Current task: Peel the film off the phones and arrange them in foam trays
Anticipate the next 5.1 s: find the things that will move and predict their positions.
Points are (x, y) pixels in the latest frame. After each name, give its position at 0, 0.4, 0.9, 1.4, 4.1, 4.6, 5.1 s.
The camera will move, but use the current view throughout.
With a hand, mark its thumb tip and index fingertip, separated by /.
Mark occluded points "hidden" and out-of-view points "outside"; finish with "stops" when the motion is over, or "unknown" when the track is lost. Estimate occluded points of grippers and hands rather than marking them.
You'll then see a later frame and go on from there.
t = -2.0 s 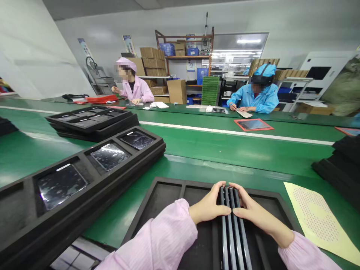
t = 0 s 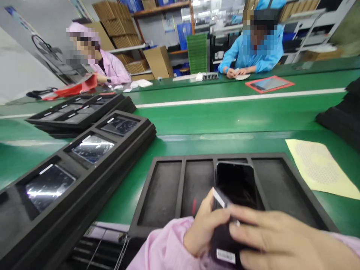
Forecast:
stack of black phones: (236, 210) (232, 215) (226, 205) (231, 212) (85, 241) (3, 230) (136, 235)
black phone: (237, 206) (231, 205) (234, 203) (295, 194) hidden hidden hidden
clear film with white label: (226, 210) (219, 183) (233, 202) (295, 194) hidden hidden hidden
stack of black foam trays with three phones: (59, 184) (59, 184) (59, 184) (59, 184) hidden (45, 178) (18, 179)
left hand: (233, 213)/(232, 196) (224, 192)/(225, 184) (224, 194)/(222, 183) (229, 217)/(230, 192) (74, 242)/(84, 228) outside/(4, 221) (119, 249)/(138, 221)

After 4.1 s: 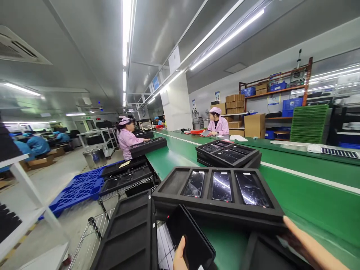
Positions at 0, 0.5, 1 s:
stack of black phones: (191, 238) (174, 193) outside
left hand: (189, 233)/(192, 228) (173, 193)/(175, 188) outside

